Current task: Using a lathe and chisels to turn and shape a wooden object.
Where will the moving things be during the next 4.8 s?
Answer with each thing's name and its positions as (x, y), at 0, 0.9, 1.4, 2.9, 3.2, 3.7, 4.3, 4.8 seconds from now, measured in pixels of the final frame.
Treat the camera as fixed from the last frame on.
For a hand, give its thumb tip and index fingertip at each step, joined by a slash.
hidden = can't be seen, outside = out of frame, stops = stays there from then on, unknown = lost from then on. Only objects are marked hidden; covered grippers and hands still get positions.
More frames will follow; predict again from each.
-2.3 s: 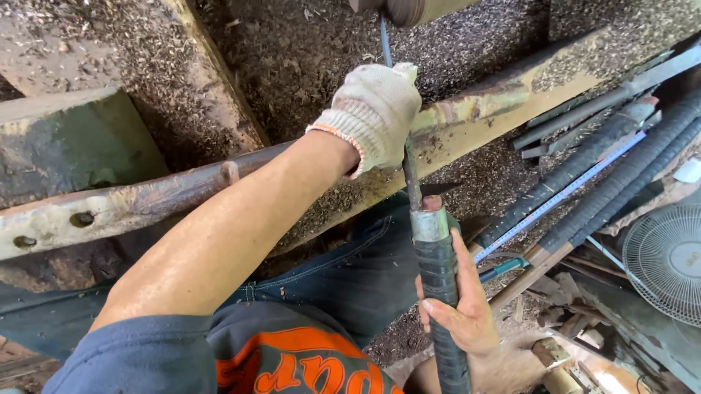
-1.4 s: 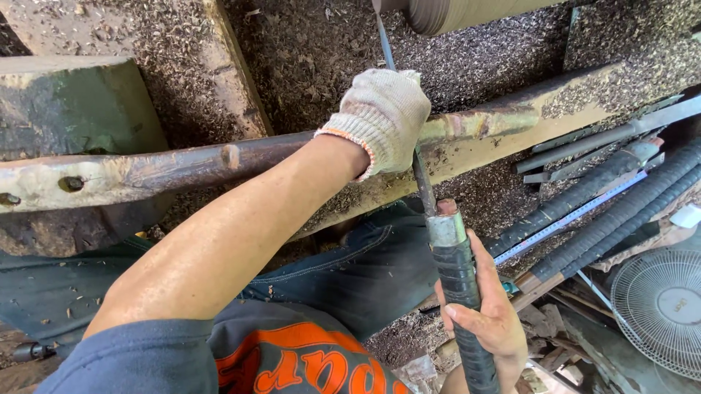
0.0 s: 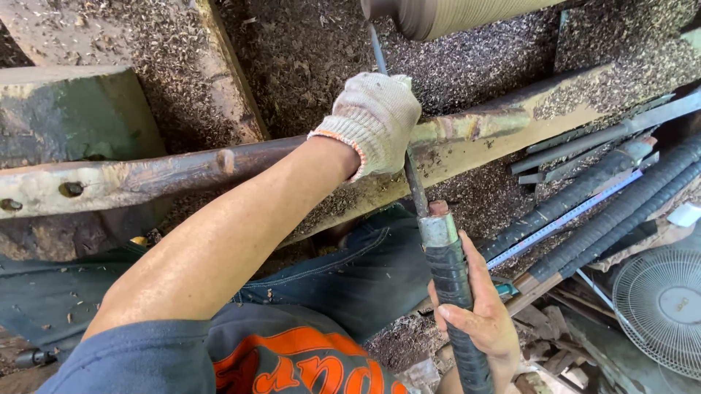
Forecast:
long turning chisel with black wrapped handle: (438, 230) (419, 269) (412, 231) (409, 232) (414, 230) (425, 225) (413, 229) (411, 230)
left hand: (394, 154)/(392, 127) (354, 47)/(358, 1) (392, 148)/(395, 127) (384, 157)/(386, 136) (385, 157)/(381, 136) (386, 154)/(381, 137) (381, 155)/(379, 136) (380, 155)/(378, 136)
right hand: (444, 311)/(459, 233) (409, 349)/(438, 279) (390, 317)/(430, 246) (391, 314)/(426, 246) (400, 316)/(432, 246) (422, 308)/(446, 237) (403, 316)/(430, 245) (399, 313)/(429, 245)

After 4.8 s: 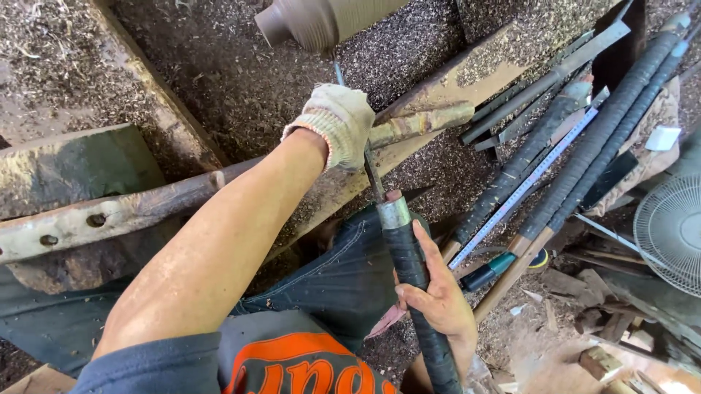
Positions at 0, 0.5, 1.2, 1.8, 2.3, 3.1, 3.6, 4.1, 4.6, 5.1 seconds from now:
long turning chisel with black wrapped handle: (394, 213) (404, 208) (402, 224) (364, 218) (377, 214) (401, 207) (381, 216) (379, 218) (400, 209) (411, 204)
left hand: (351, 153)/(347, 136) (355, 152)/(349, 136) (360, 118)/(356, 90) (335, 141)/(350, 123) (342, 139)/(343, 128) (351, 143)/(348, 132) (344, 145)/(342, 131) (345, 150)/(342, 134) (353, 150)/(347, 132) (355, 146)/(350, 132)
right hand: (399, 292)/(416, 225) (418, 288)/(426, 219) (408, 310)/(423, 230) (348, 302)/(380, 231) (372, 295)/(397, 225) (409, 289)/(422, 218) (376, 301)/(401, 228) (376, 298)/(400, 232) (409, 290)/(419, 222) (425, 284)/(430, 216)

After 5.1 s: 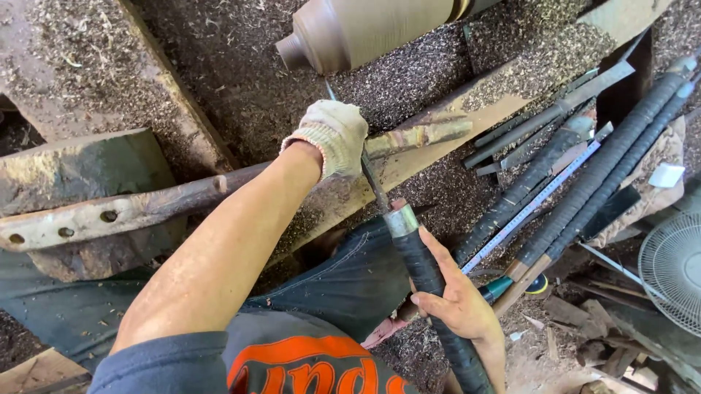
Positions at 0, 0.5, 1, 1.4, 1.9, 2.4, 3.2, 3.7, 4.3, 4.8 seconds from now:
long turning chisel with black wrapped handle: (401, 221) (379, 231) (369, 235) (379, 231) (392, 225) (393, 223) (377, 227) (388, 224) (394, 220) (383, 224)
left hand: (348, 161)/(344, 148) (340, 165)/(336, 149) (335, 163)/(333, 150) (337, 164)/(336, 150) (342, 163)/(340, 149) (344, 164)/(336, 148) (339, 164)/(336, 148) (343, 165)/(339, 149) (339, 165)/(335, 149) (333, 159)/(334, 148)
right hand: (413, 304)/(421, 234) (375, 316)/(397, 246) (360, 317)/(389, 252) (378, 316)/(397, 249) (399, 308)/(409, 240) (404, 305)/(413, 237) (375, 311)/(394, 246) (394, 307)/(405, 243) (408, 301)/(412, 235) (388, 307)/(401, 240)

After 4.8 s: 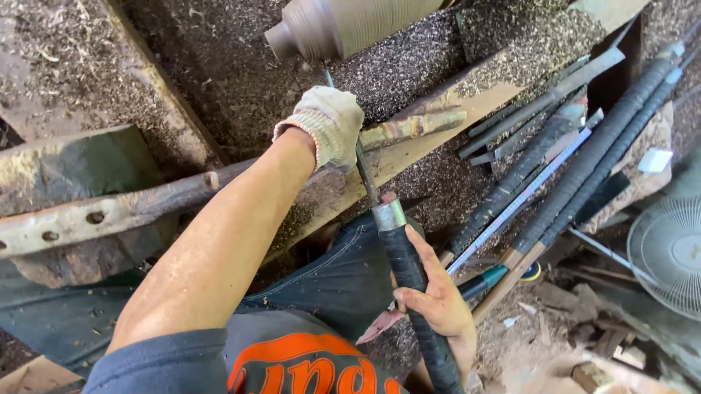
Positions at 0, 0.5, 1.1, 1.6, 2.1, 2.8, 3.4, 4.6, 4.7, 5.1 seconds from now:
long turning chisel with black wrapped handle: (389, 214) (379, 220) (389, 213) (395, 209) (397, 206) (370, 231) (355, 231) (378, 225) (376, 223) (357, 226)
left hand: (338, 150)/(338, 139) (338, 157)/(334, 139) (340, 160)/(338, 139) (343, 159)/(337, 138) (341, 159)/(335, 139) (351, 135)/(357, 111) (347, 142)/(351, 127) (336, 150)/(342, 138) stops
right hand: (396, 297)/(407, 231) (374, 303)/(395, 238) (394, 297)/(406, 232) (407, 291)/(413, 226) (415, 284)/(417, 219) (363, 318)/(389, 247) (336, 311)/(371, 247) (376, 306)/(396, 239) (374, 305)/(393, 238) (345, 308)/(375, 243)

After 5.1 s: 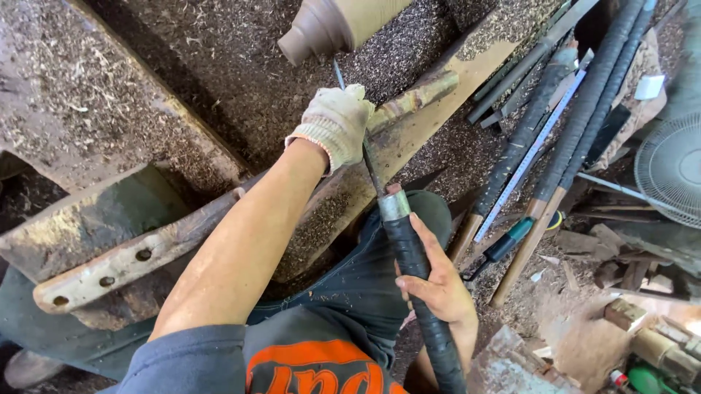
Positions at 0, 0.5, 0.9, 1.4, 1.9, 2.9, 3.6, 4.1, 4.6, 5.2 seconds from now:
long turning chisel with black wrapped handle: (393, 206) (402, 203) (411, 196) (400, 203) (402, 203) (401, 203) (414, 197) (401, 203) (408, 198) (407, 198)
right hand: (397, 285)/(413, 219) (412, 280)/(421, 214) (428, 272)/(431, 205) (405, 282)/(418, 214) (409, 280)/(422, 212) (411, 280)/(421, 213) (434, 273)/(437, 205) (411, 280)/(421, 212) (425, 274)/(430, 207) (423, 276)/(429, 210)

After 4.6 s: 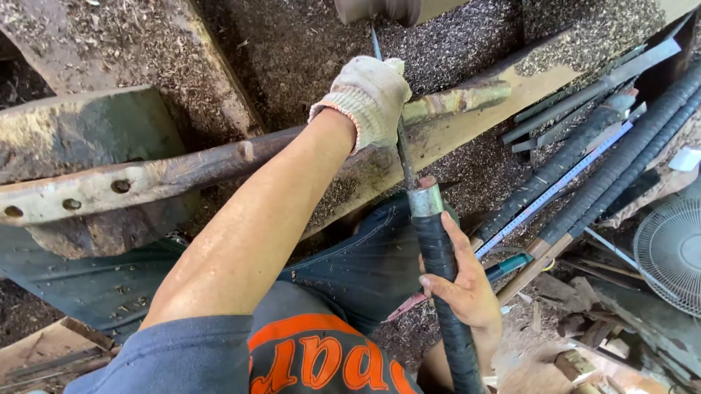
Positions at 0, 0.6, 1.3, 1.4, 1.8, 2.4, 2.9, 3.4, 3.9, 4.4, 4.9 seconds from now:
long turning chisel with black wrapped handle: (425, 201) (423, 202) (427, 201) (431, 198) (434, 197) (402, 211) (408, 204) (416, 201) (405, 209) (401, 214) (410, 211)
left hand: (387, 131)/(385, 110) (387, 128)/(384, 109) (384, 130)/(381, 112) (385, 130)/(382, 111) (382, 127)/(390, 107) (375, 135)/(378, 112) (376, 131)/(376, 113) (377, 131)/(375, 111) (384, 108)/(392, 87) (374, 129)/(378, 117) (375, 128)/(376, 114)
right hand: (423, 283)/(444, 216) (419, 285)/(441, 219) (430, 285)/(449, 214) (439, 283)/(456, 211) (440, 284)/(456, 212) (385, 296)/(417, 230) (398, 291)/(422, 228) (413, 289)/(432, 223) (390, 298)/(419, 232) (386, 296)/(414, 233) (403, 293)/(423, 231)

